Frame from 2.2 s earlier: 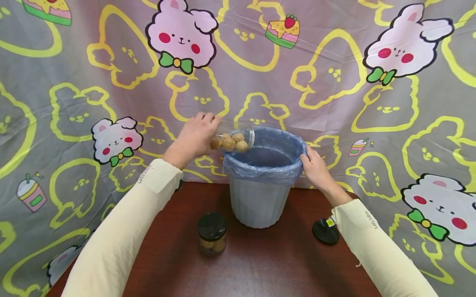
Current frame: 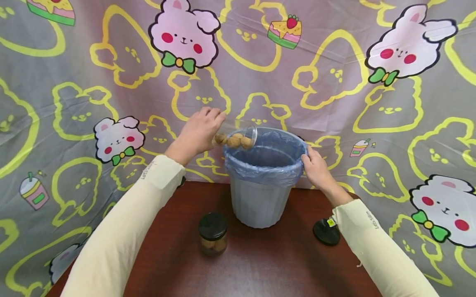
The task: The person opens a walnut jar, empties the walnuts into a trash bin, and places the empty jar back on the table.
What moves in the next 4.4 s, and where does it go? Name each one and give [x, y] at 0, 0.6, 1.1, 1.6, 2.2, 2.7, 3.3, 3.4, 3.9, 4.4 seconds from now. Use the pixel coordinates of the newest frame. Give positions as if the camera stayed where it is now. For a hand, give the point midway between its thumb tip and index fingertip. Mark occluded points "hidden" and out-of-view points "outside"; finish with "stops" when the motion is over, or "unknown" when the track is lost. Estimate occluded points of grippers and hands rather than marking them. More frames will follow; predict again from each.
bunch of brown walnuts: [235, 141] [237, 142] [238, 140] [237, 141] [239, 141] [237, 141] [239, 142] [240, 143] [251, 162] hidden
left hand: [220, 131] [220, 124] [218, 124] [218, 124] [218, 124] [224, 118] [226, 119] [226, 120] [227, 121] [231, 120]

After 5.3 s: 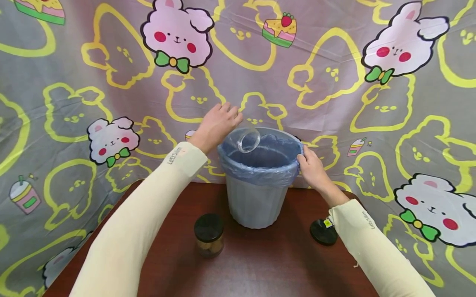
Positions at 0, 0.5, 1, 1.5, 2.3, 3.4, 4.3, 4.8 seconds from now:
tall clear plastic jar: [240, 135] [243, 137] [246, 137] [246, 131] [212, 119] [182, 158] [185, 181] [185, 188]
left hand: [233, 118] [237, 119] [237, 119] [231, 122] [202, 128] [179, 169] [182, 193] [182, 198]

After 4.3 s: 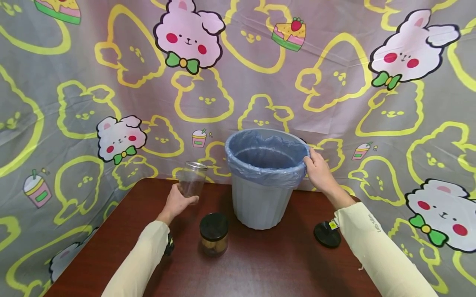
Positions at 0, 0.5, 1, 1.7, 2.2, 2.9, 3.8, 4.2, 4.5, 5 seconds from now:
tall clear plastic jar: [192, 180] [191, 187] [191, 189] [188, 191] [186, 195] stops
left hand: [188, 192] [188, 198] [188, 200] [185, 202] [184, 206] [183, 206] [179, 219] [191, 225] [193, 233] [198, 240]

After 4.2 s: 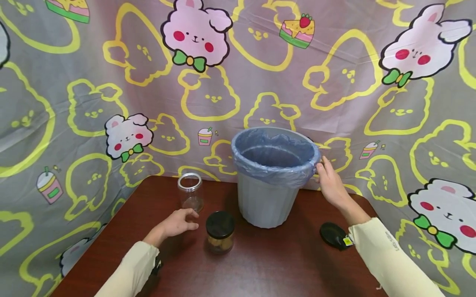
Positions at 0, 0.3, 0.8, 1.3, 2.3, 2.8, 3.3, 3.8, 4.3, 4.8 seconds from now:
short walnut jar with black lid: [220, 232] [220, 232] [220, 232] [220, 232] [219, 231] [220, 231] [223, 231] [228, 231] [234, 230] [242, 230]
left hand: [197, 223] [199, 231] [205, 238] [210, 241] [216, 242] [217, 242] [218, 238] [219, 239] [225, 240] [232, 239]
right hand: [322, 159] [314, 181] [285, 217] [250, 232] [230, 232] [231, 232] [236, 232] [243, 231] [249, 232] [256, 233]

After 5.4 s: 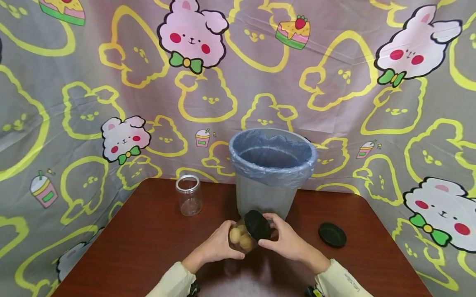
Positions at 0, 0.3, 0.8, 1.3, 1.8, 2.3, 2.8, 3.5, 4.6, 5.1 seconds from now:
short walnut jar with black lid: [249, 232] [251, 232] [253, 233] [255, 233] [258, 235] [260, 239] [261, 242] [262, 242] [263, 244] [262, 240]
left hand: [240, 242] [244, 242] [245, 241] [248, 242] [250, 245] [252, 248] [254, 253] [255, 251] [255, 254] [255, 249]
right hand: [260, 228] [262, 228] [263, 228] [265, 227] [265, 230] [266, 233] [267, 237] [267, 234] [269, 238] [271, 232]

